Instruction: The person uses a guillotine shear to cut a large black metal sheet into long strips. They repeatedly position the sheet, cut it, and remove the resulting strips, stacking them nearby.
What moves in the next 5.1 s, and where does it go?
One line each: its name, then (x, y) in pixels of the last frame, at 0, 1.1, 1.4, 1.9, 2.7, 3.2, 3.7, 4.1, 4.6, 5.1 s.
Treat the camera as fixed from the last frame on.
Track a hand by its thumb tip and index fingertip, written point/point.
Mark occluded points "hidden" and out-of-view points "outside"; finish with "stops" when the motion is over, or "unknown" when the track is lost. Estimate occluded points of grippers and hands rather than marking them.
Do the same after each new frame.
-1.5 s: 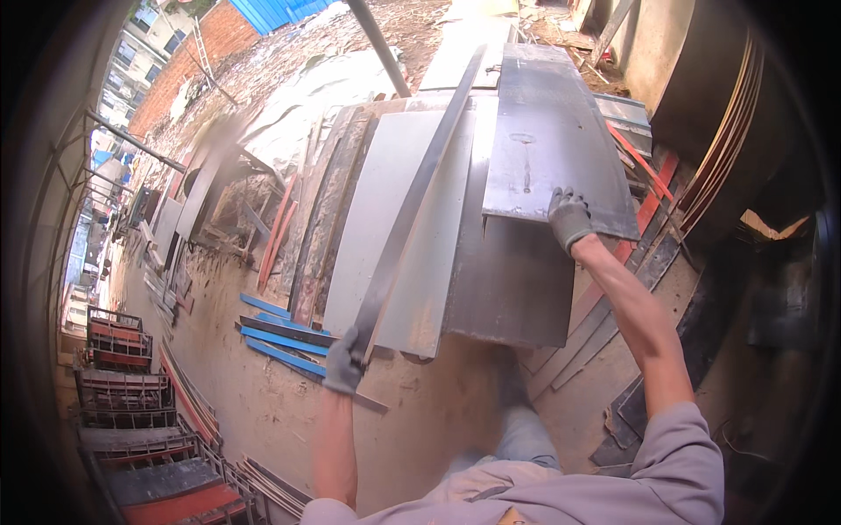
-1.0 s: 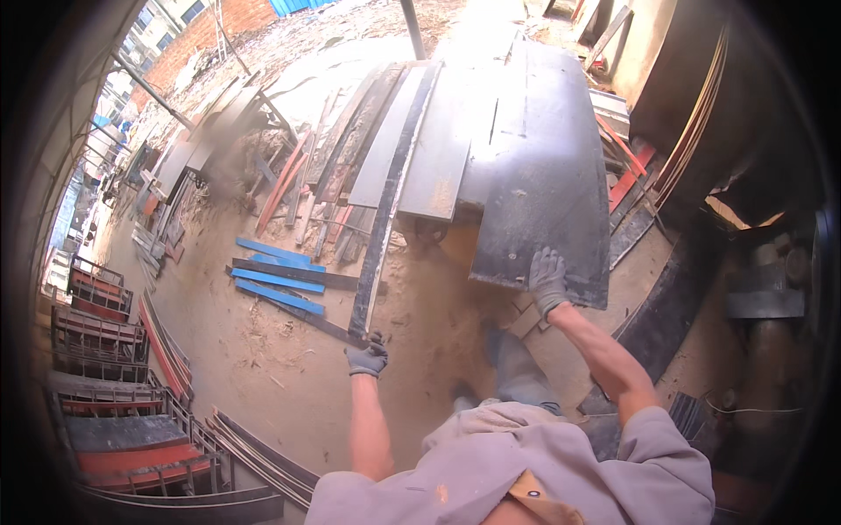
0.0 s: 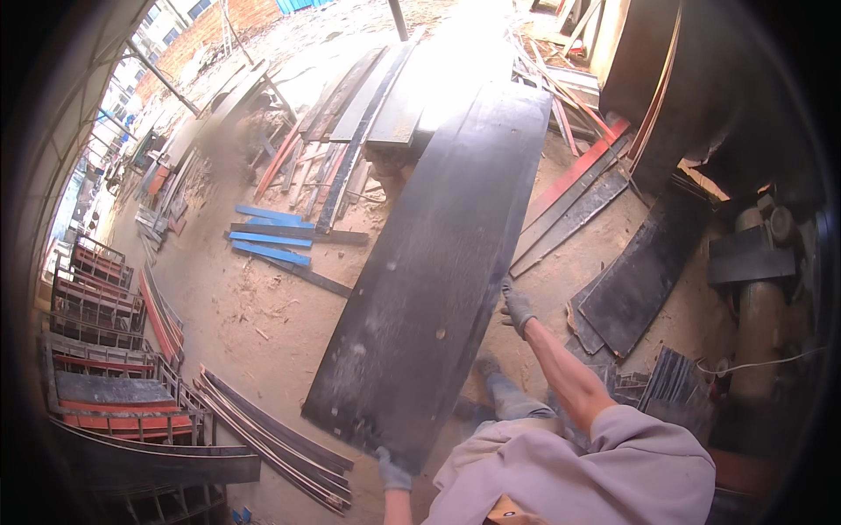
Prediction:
large black sheet: (440, 256) (436, 221) (445, 188) (462, 140) (470, 110) (479, 79) (480, 74) (484, 64) (489, 56) (496, 50)
left hand: (378, 446)/(393, 435) (401, 438)/(413, 440) (415, 403)/(423, 409) (438, 312)/(446, 316) (397, 217)/(408, 221) (425, 153)/(434, 152) (440, 137)/(448, 144) (424, 115)/(426, 111) (441, 81)/(440, 81) (422, 70)/(426, 75)
right hand: (501, 280)/(502, 296) (484, 247)/(489, 259) (494, 209)/(501, 223) (505, 164)/(511, 176) (501, 232)/(504, 248) (515, 164)/(524, 182) (471, 140)/(484, 128) (478, 109)/(487, 98) (485, 82)/(494, 76) (500, 70)/(499, 62)

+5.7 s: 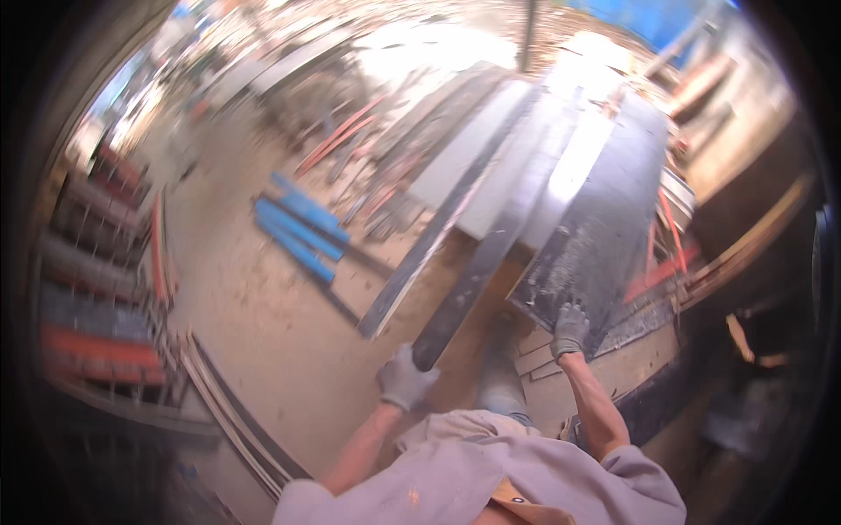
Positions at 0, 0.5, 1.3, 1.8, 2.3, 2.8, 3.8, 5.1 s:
large black sheet: (607, 210) (602, 229) (602, 229) (602, 229) (602, 229) (601, 237) (462, 442) (535, 302)
black strip with worn white edge: (453, 210) (453, 210) (464, 192) (420, 259) (297, 278) (320, 246) stops
long black strip: (506, 230) (358, 369) hidden hidden hidden hidden hidden hidden
left hand: (438, 371)/(416, 351) (367, 514)/(350, 510) (403, 319)/(378, 284) (374, 471)/(362, 457) (363, 365)/(329, 363) (383, 455)/(358, 453) outside (401, 468)/(402, 468)
right hand: (562, 320)/(568, 304) (362, 394)/(363, 403) (447, 348)/(445, 351) (387, 320)/(396, 314) (442, 357)/(438, 363) (581, 339)/(568, 342) (490, 435)/(478, 438) (561, 313)/(555, 328)

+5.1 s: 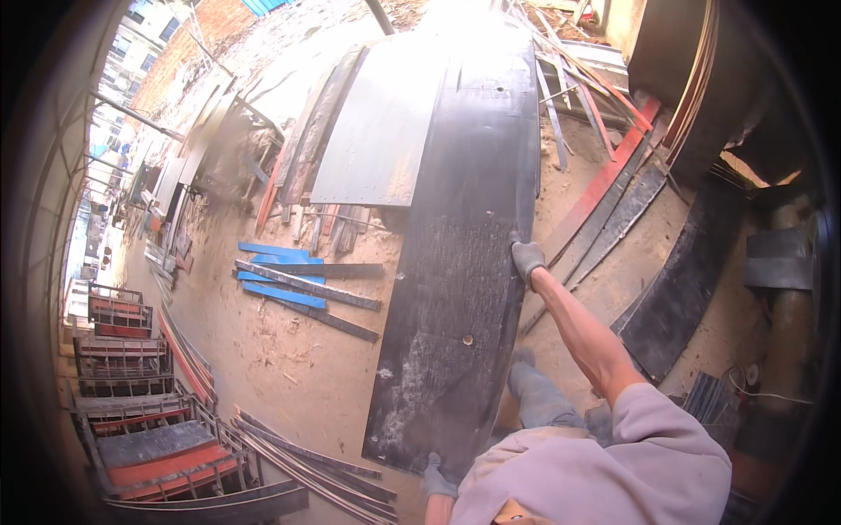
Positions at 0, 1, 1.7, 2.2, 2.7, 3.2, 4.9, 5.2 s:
large black sheet: (463, 236) (480, 137) (489, 82) (491, 64) (497, 39) (498, 46) (469, 273) (464, 342)
narrow worn black strip: hidden hidden hidden hidden (463, 61) (452, 89) (283, 187) (283, 187)
left hand: (434, 453)/(440, 452) (427, 276)/(440, 278) (451, 171)/(465, 179) (431, 135)/(433, 128) (444, 85)/(442, 84) (406, 112)/(414, 115) (430, 406)/(439, 399) (406, 499)/(417, 486)
right hand: (512, 233)/(520, 250) (520, 280)/(521, 296) (484, 182)/(506, 159) (493, 122)/(506, 107) (498, 78)/(506, 64) (544, 89)/(547, 97) (477, 389)/(480, 392) (514, 348)/(501, 356)

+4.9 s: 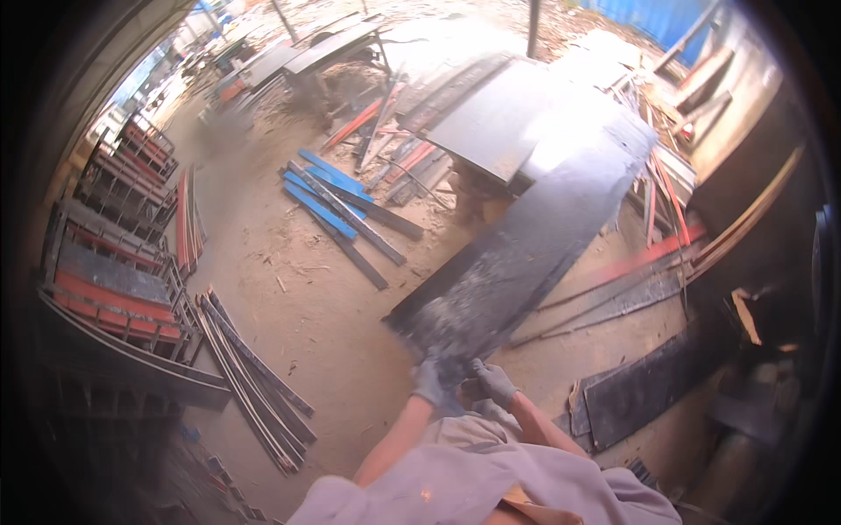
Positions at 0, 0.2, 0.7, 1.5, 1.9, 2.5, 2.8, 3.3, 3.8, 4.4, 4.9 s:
large black sheet: (532, 243) (502, 287) (457, 316) (489, 259) (523, 216) (550, 180) (562, 168) (575, 146) (590, 131) (599, 111) (608, 107)
left hand: (436, 342)/(444, 342) (361, 425)/(376, 419) (322, 470)/(331, 472) (352, 428)/(349, 433) (388, 396)/(391, 405) (470, 307)/(474, 314) (491, 273)/(501, 282) (511, 210)/(524, 209) (532, 189)/(529, 195) (550, 132)/(552, 131) (569, 99)/(564, 103)
right hand: (484, 345)/(481, 352) (528, 325)/(511, 331) (472, 345)/(464, 356) (508, 283)/(504, 299) (537, 245)/(531, 262) (520, 281)/(516, 302) (522, 286)/(512, 302) (553, 240)/(565, 250) (567, 187)/(580, 182) (591, 149)/(600, 147) (614, 132)/(617, 149)

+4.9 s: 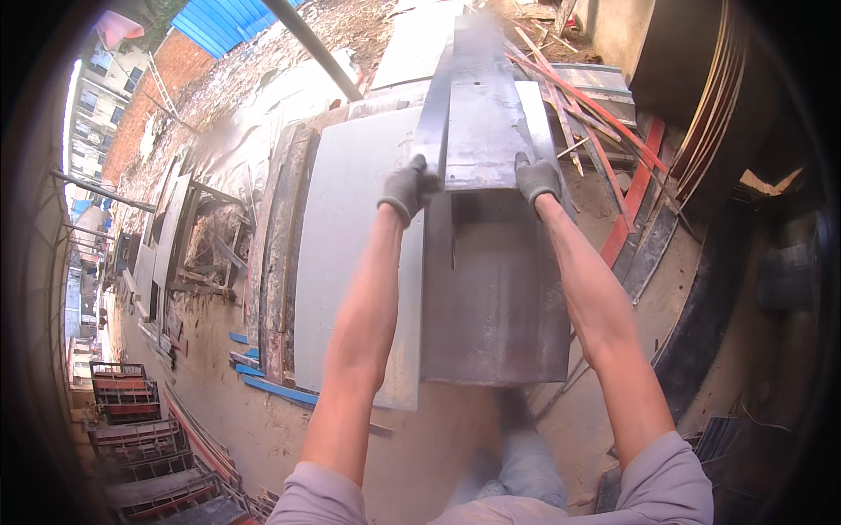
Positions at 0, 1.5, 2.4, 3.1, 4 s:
large black sheet: (484, 112) (449, 523) (445, 477) (460, 371) (463, 249)
long black strip: (432, 118) (335, 266) stops
left hand: (418, 158)/(416, 168) outside outside outside/(447, 521) (465, 366)/(481, 357)
right hand: (519, 154)/(537, 171) (473, 512)/(478, 506) (472, 453)/(482, 452) (485, 342)/(500, 344) (486, 406)/(494, 381)

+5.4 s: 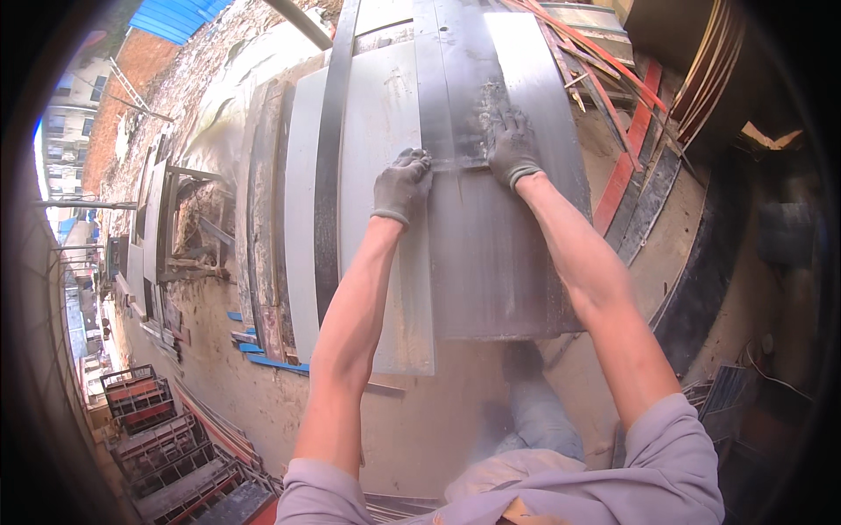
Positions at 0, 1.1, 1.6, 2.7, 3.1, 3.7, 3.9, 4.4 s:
large black sheet: (463, 66) (523, 175) (533, 238) (533, 238) (533, 238) (517, 379) (500, 446) (461, 483)
long black strip: (328, 151) (328, 151) (350, 333) outside hidden hidden hidden hidden
long black strip: (431, 72) (343, 294) (358, 370) outside hidden hidden hidden hidden
left hand: (428, 167)/(429, 156) (348, 437)/(338, 433) (405, 492)/(393, 488) outside outside (491, 487)/(492, 474) outside/(477, 512) outside
right hand: (491, 131)/(496, 108) (568, 354)/(561, 365) (475, 422)/(479, 406) (473, 505)/(477, 503) (592, 397)/(585, 380) (511, 478)/(512, 475) (503, 506)/(512, 503) (470, 488)/(477, 482)

